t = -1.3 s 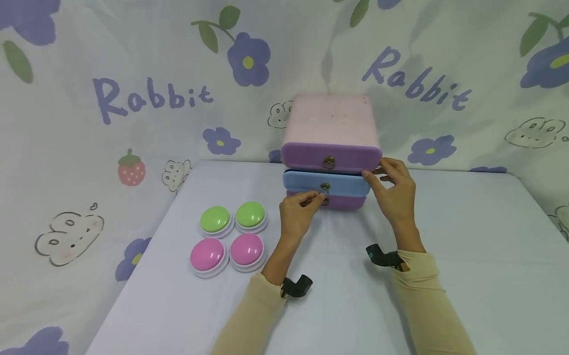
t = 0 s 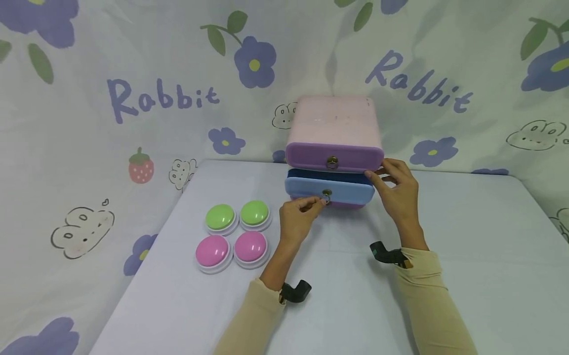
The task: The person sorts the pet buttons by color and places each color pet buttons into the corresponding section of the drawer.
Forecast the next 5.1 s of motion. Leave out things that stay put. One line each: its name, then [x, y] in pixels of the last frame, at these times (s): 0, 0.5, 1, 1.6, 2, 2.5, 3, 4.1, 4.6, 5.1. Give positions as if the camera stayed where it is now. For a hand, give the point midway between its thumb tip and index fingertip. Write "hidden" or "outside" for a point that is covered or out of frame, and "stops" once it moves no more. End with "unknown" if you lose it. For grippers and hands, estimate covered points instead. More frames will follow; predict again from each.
blue drawer: [329, 187] [329, 190] [329, 190] [328, 193] [327, 197] [327, 200] [327, 204] stops
left hand: [315, 201] [314, 205] [315, 206] [315, 213] [313, 220] [313, 227] [312, 238] [306, 251] [196, 255] [196, 260]

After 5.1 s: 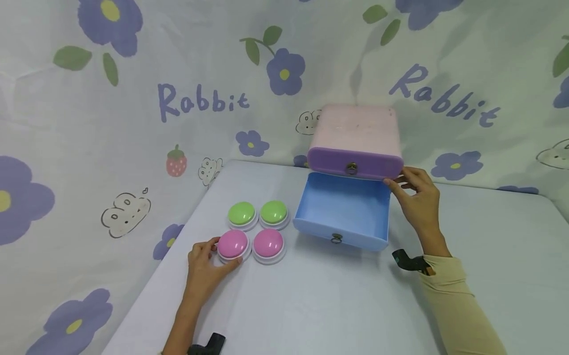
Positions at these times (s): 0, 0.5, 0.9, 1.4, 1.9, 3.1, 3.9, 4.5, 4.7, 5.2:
pink pet button: [233, 246] [228, 242] [247, 227] [292, 202] [317, 199] [329, 214] stops
pink pet button: [269, 246] [269, 246] [269, 246] [269, 246] [269, 246] [269, 246] [269, 246] [268, 243] [270, 239] [279, 211]
left hand: [220, 251] [211, 247] [230, 231] [278, 205] [303, 201] [267, 219] [258, 240] [259, 246] [258, 241] [267, 214]

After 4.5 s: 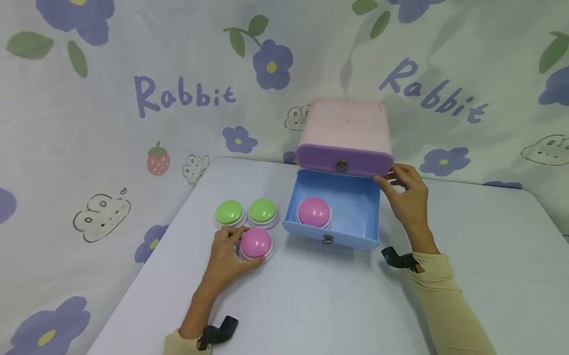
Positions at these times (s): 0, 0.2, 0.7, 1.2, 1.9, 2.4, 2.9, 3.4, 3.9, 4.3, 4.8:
pink pet button: [256, 245] [258, 240] [271, 212] [320, 203] [364, 204] [365, 208] [364, 217] stops
left hand: [247, 247] [246, 241] [254, 214] [299, 204] [347, 209] [350, 211] [351, 210] [336, 222] [312, 243] [322, 245] [327, 243]

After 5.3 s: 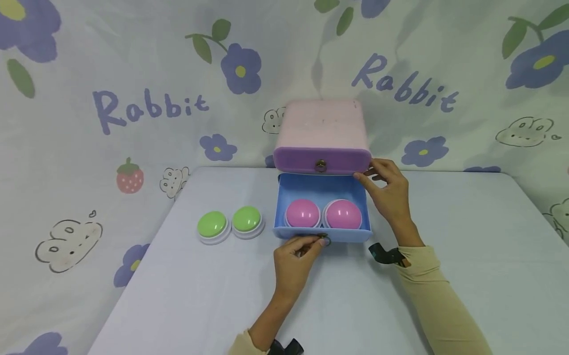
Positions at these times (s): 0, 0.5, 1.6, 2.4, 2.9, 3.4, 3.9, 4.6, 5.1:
blue drawer: [323, 209] [321, 207] [320, 196] [318, 187] stops
left hand: [314, 243] [312, 239] [312, 210] [308, 196] [308, 193] [309, 190] [310, 187] [307, 207] [306, 208]

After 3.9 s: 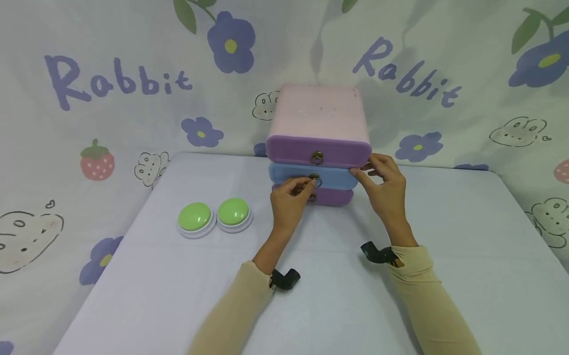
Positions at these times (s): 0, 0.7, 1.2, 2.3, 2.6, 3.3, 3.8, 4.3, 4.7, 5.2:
purple drawer: [316, 196] [314, 198] [313, 198] [312, 203] [313, 206] [312, 212] [311, 217] stops
left hand: [305, 181] [300, 202] [299, 202] [297, 214] [297, 218] [297, 231] [296, 243] [295, 248] [266, 240] [175, 223]

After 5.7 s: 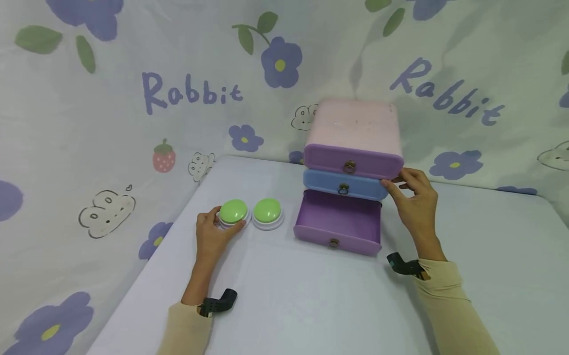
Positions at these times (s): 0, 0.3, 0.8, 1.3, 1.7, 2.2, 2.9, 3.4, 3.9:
green pet button: [234, 213] [229, 213] [256, 207] [314, 199] [325, 201] [329, 217] stops
left hand: [221, 216] [217, 217] [244, 210] [302, 202] [310, 204] [310, 206] [278, 202] [252, 209] [256, 212]

